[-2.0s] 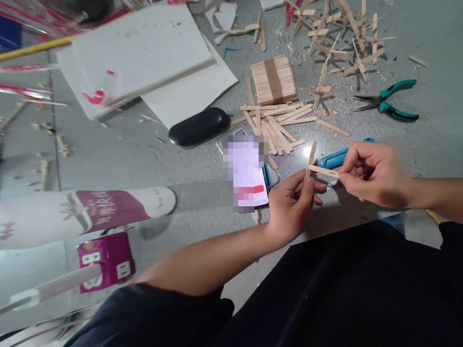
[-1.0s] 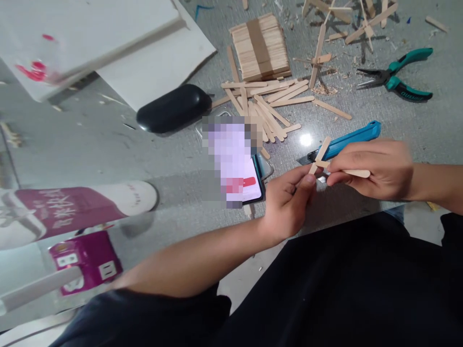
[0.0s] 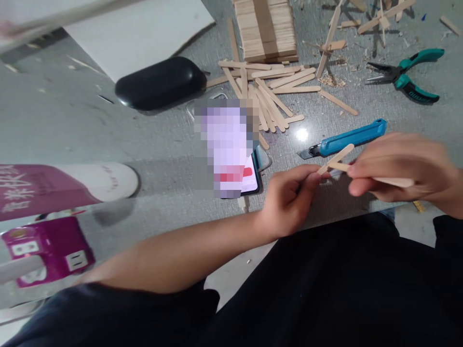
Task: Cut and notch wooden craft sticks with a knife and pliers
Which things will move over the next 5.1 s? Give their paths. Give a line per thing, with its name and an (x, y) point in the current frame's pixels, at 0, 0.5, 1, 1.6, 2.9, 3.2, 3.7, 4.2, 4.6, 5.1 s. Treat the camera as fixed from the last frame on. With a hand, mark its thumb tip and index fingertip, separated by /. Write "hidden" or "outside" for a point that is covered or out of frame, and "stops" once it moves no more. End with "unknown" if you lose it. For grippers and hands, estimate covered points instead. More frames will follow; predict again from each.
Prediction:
notched wooden craft stick: (332, 164) (321, 154) (313, 148) (320, 157) (313, 162) (316, 166) (322, 163) (324, 158) (326, 160) (330, 164)
slotted wooden craft stick: (369, 174) (323, 116) stops
pink folding knife: (347, 171) (347, 171) (341, 168) (358, 143) (350, 183) (350, 185) (353, 184) (354, 171) (353, 174) (351, 183)
left hand: (323, 172)/(331, 183) (319, 166)/(326, 172) (315, 160)/(323, 167) (316, 166)/(324, 170) (328, 173)/(310, 158) (333, 178)/(315, 161) (327, 179)/(318, 158) (332, 182)/(318, 156) (331, 184)/(324, 159) (331, 185)/(334, 170)
right hand: (349, 181)/(345, 182) (338, 152)/(338, 149) (349, 164)/(353, 173) (346, 142)/(346, 145) (337, 173)/(345, 177) (330, 171)/(339, 180) (334, 170)/(342, 181) (335, 169)/(338, 178) (335, 170)/(339, 179) (333, 174)/(340, 183)

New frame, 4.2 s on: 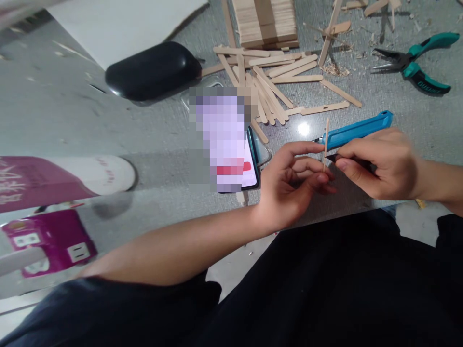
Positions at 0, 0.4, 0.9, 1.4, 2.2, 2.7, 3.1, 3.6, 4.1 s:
notched wooden craft stick: (326, 152) (328, 154) (332, 159) (331, 149) (328, 155) (327, 158) (329, 163) (329, 158) (330, 158)
pink folding knife: (358, 167) (359, 169) (361, 178) (366, 179) (382, 198) (387, 202) (391, 205) (397, 210) (387, 212)
left hand: (334, 178)/(319, 151) (333, 180)/(326, 154) (333, 181)/(336, 165) (332, 167)/(335, 159) (320, 161)/(318, 178) (319, 168)/(319, 181) (319, 174)/(305, 196) (319, 172)/(318, 189) (320, 174)/(319, 186)
right hand: (338, 164)/(340, 174) (337, 165)/(341, 175) (335, 170)/(342, 179) (338, 160)/(352, 175) (326, 160)/(359, 173) unknown

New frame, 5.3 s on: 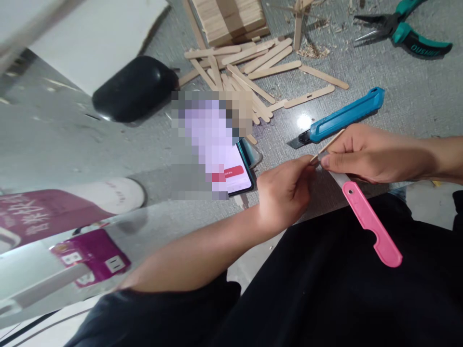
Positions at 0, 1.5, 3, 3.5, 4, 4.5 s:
notched wooden craft stick: (320, 152) (316, 150) (325, 181) (324, 191) (314, 183) (305, 178)
pink folding knife: (360, 206) (356, 165) stops
green-handled pliers: (396, 27) (393, 28) (376, 136) (376, 145) (378, 140) (374, 130)
left hand: (307, 166)/(319, 166) (303, 155)/(307, 170) (305, 180)/(304, 189) (334, 199)/(305, 193) (312, 179)/(300, 186) (285, 168)/(295, 179)
right hand: (319, 164)/(360, 164) (373, 49)/outside (372, 143)/(353, 146) (378, 152)/(353, 164) (372, 149)/(363, 153) (372, 141)/(357, 143)

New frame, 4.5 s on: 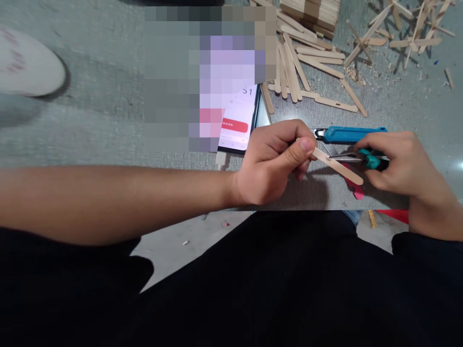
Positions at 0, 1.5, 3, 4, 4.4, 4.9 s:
notched wooden craft stick: (330, 162) (324, 131) (316, 140) (334, 148) (338, 153) (337, 163)
green-handled pliers: (368, 159) (361, 141) (358, 161) (377, 130) (370, 150) (369, 158)
left hand: (337, 140)/(307, 163) (324, 144)/(318, 170) (333, 165)/(307, 106) (330, 140)/(317, 153) (333, 144)/(321, 158) (335, 151)/(320, 166)
right hand: (364, 166)/(354, 162) (360, 145)/(355, 139) (332, 169)/(341, 167) (366, 138)/(368, 132) (371, 159)/(358, 154) (366, 166)/(354, 163)

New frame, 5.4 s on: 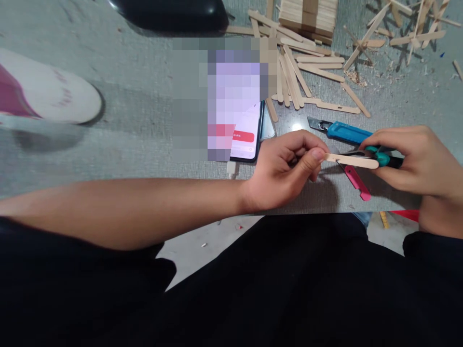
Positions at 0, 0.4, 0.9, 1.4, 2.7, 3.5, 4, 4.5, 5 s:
notched wooden craft stick: (339, 159) (341, 162) (336, 161) (333, 166) (332, 128) (331, 127) (337, 143) (338, 171) (337, 171)
green-handled pliers: (373, 155) (373, 164) (373, 165) (369, 167) (378, 129) (371, 134) (371, 150) (373, 170) (371, 173)
left hand: (335, 150)/(323, 165) (337, 166)/(326, 174) (341, 173)/(321, 173) (341, 156)/(323, 168) (335, 145)/(313, 158) (337, 142)/(315, 155) (334, 146)/(320, 160) (341, 178)/(322, 176) (345, 181)/(317, 180)
right hand: (371, 164)/(360, 160) (360, 172)/(357, 172) (359, 172)/(358, 176) (349, 177)/(356, 182) (364, 135)/(368, 129) (356, 140)/(358, 133) (357, 157)/(360, 156) (358, 179)/(361, 182) (350, 187)/(353, 186)

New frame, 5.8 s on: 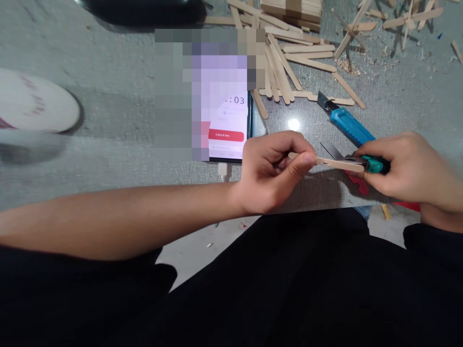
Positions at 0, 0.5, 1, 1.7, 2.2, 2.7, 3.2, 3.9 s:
notched wooden craft stick: (328, 162) (323, 166) (327, 135) (324, 132) (323, 130) (318, 123) (313, 121) (325, 132)
green-handled pliers: (367, 164) (364, 164) (376, 130) (363, 135) (362, 136) (361, 141) (359, 137) (367, 136)
left hand: (334, 167)/(310, 172) (340, 156)/(317, 173) (329, 152)/(328, 168) (321, 141)/(318, 157) (323, 136)/(316, 152) (319, 126)/(310, 141) (309, 121)/(302, 136) (324, 134)/(312, 147)
right hand: (350, 172)/(367, 177) (343, 170)/(353, 176) (365, 133)/(366, 136) (352, 138)/(346, 124) (346, 145)/(344, 128) (348, 150)/(345, 139) (352, 142)/(346, 130) (356, 141)/(346, 127)

